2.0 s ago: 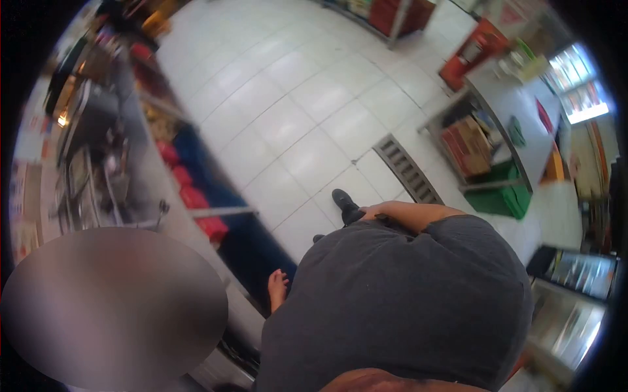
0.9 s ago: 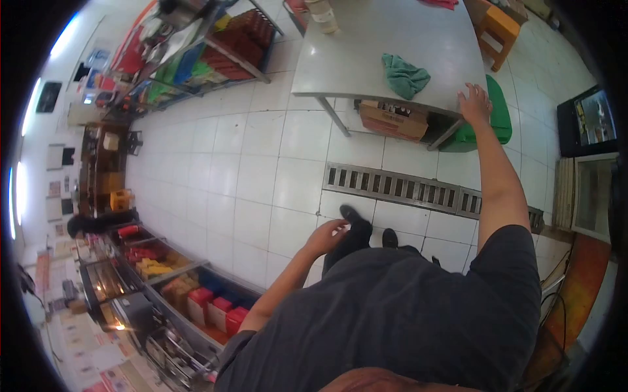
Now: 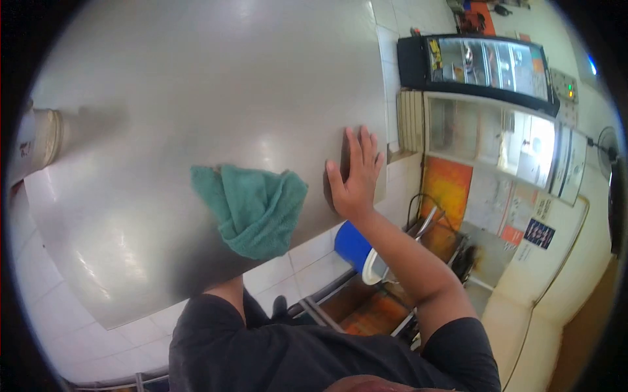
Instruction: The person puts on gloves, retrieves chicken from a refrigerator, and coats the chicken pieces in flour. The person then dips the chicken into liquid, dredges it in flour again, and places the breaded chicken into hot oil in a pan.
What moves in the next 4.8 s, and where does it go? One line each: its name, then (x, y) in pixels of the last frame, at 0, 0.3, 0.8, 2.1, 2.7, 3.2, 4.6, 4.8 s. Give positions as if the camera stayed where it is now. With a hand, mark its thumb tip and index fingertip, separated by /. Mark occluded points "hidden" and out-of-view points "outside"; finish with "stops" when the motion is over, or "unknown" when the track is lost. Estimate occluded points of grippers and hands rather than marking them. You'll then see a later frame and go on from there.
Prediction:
left hand: (231, 229)/(223, 222) (232, 233)/(222, 226) (212, 219)/(197, 209) outside (298, 386)/(285, 386) (313, 347)/(303, 343) (411, 125)/(397, 121) (413, 103)/(398, 100)
right hand: (329, 164)/(351, 132) (315, 174)/(336, 139) (326, 178)/(350, 142) (311, 361)/(302, 358) (348, 325)/(345, 314) (380, 265)/(378, 261) (437, 136)/(435, 138) (443, 106)/(439, 108)

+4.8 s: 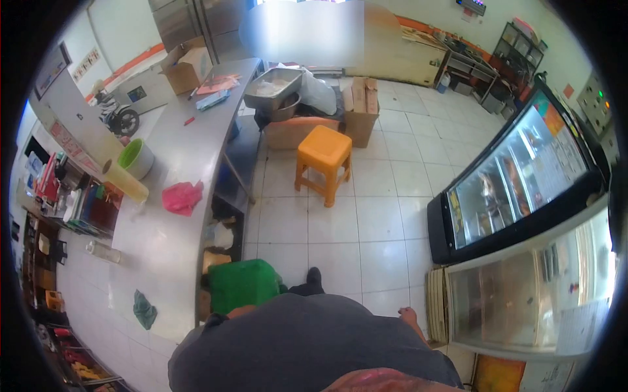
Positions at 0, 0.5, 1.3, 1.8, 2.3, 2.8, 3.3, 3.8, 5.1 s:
metal tray of flour: (273, 87) (273, 87) (273, 87) (274, 92) (280, 90) (266, 83) (221, 120) (191, 161) (173, 164)
pink cloth: (182, 197) (182, 197) (182, 197) (182, 197) (182, 197) (182, 197) (182, 197) (159, 236) (163, 246)
left hand: (260, 316)/(258, 313) (260, 195)/(258, 193) (254, 193)/(252, 200) (265, 201)/(260, 206) (264, 188)/(256, 193) (257, 186)/(251, 191) (197, 172)/(190, 168) (171, 224)/(160, 228) (272, 190)/(272, 199)
right hand: (399, 307)/(399, 310) (375, 238)/(375, 239) (275, 88)/(281, 96) (277, 90)/(279, 94) (293, 80)/(293, 84) (286, 67)/(285, 66) (238, 98)/(234, 99) (201, 147)/(203, 151) (198, 135)/(186, 138)

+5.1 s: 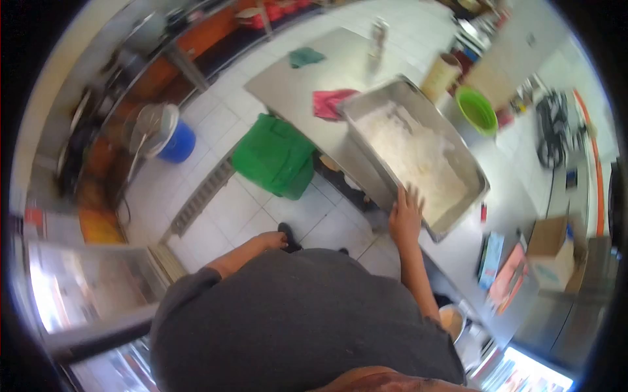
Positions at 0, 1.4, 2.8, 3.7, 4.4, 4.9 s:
left hand: (287, 246)/(286, 239) (205, 318)/(205, 317) (346, 114)/(343, 112) (376, 111)/(373, 111) (334, 167)/(335, 164) (277, 311)/(278, 308)
right hand: (397, 206)/(397, 183) (269, 253)/(264, 251) (385, 113)/(387, 114) (405, 139)/(400, 132) (374, 157)/(364, 146) (326, 330)/(344, 312)

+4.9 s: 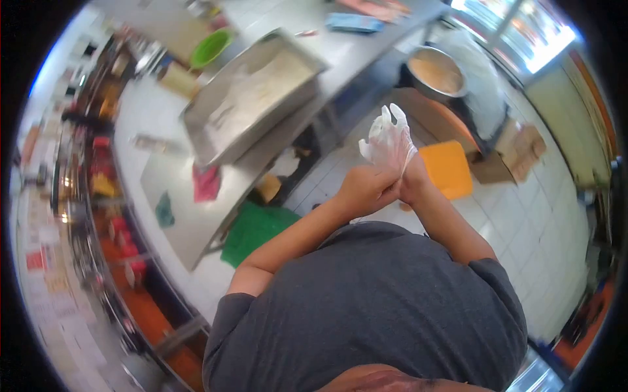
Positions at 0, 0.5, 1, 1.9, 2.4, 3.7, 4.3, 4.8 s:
left hand: (396, 187)/(392, 185) (524, 289)/(525, 287) (481, 211)/(477, 205) (601, 208)/(599, 205) (597, 159)/(595, 157) (559, 43)/(554, 37) (544, 26)/(540, 24) (534, 24)/(530, 22)
right hand: (409, 127)/(389, 115) (532, 251)/(546, 243) (561, 269)/(567, 271) (595, 206)/(592, 205) (590, 161)/(588, 162) (544, 35)/(540, 33) (527, 22)/(524, 21) (524, 19)/(524, 20)

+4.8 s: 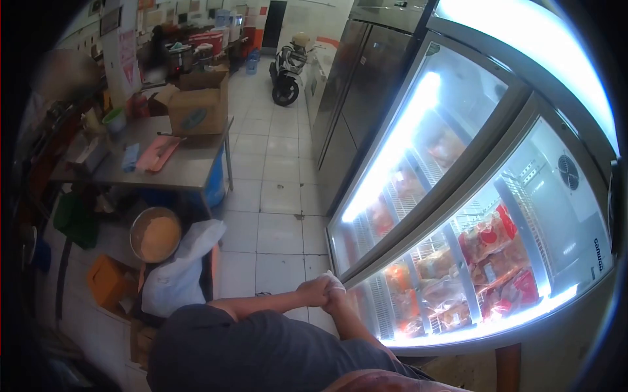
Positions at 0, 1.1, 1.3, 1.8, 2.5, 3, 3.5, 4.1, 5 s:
glass refrigerator door: (417, 157) (417, 157) (417, 157) (417, 157) (417, 157) (417, 157) (417, 157) (417, 155) (424, 135)
left hand: (330, 291)/(326, 285) (309, 272)/(311, 267) (302, 275)/(300, 267) (300, 266)/(293, 261) (343, 265)/(340, 263) (370, 220)/(367, 217) (370, 203)/(370, 203) (409, 209)/(413, 204) (359, 194)/(366, 194)
right hand: (326, 274)/(320, 274) (288, 272)/(292, 267) (299, 268)/(301, 265) (308, 265)/(302, 252) (338, 253)/(340, 247) (381, 210)/(369, 202) (380, 196)/(380, 191) (383, 249)/(378, 253) (377, 219)/(375, 218)

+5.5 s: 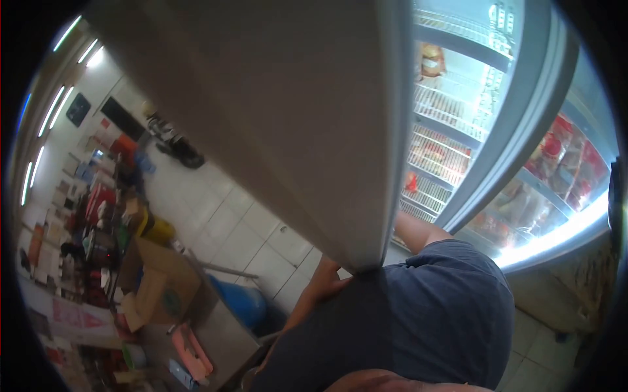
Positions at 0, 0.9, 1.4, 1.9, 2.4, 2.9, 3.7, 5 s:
glass refrigerator door: (285, 127) (227, 172) (241, 171) (226, 175) (294, 152) (419, 133) hidden hidden
clear plastic bag of chicken: hidden (394, 135) (387, 136) (396, 149) (445, 233) (524, 354) outside outside
left hand: (357, 275)/(358, 259) (277, 268)/(268, 259) (344, 260)/(332, 250) (338, 278)/(325, 266) (395, 278)/(386, 258) (470, 276)/(463, 260) outside outside
right hand: (374, 192)/(372, 191) (412, 115)/(414, 117) (407, 115)/(404, 116) (414, 134)/(407, 131) (458, 228)/(452, 221) (520, 367)/(527, 361) outside outside

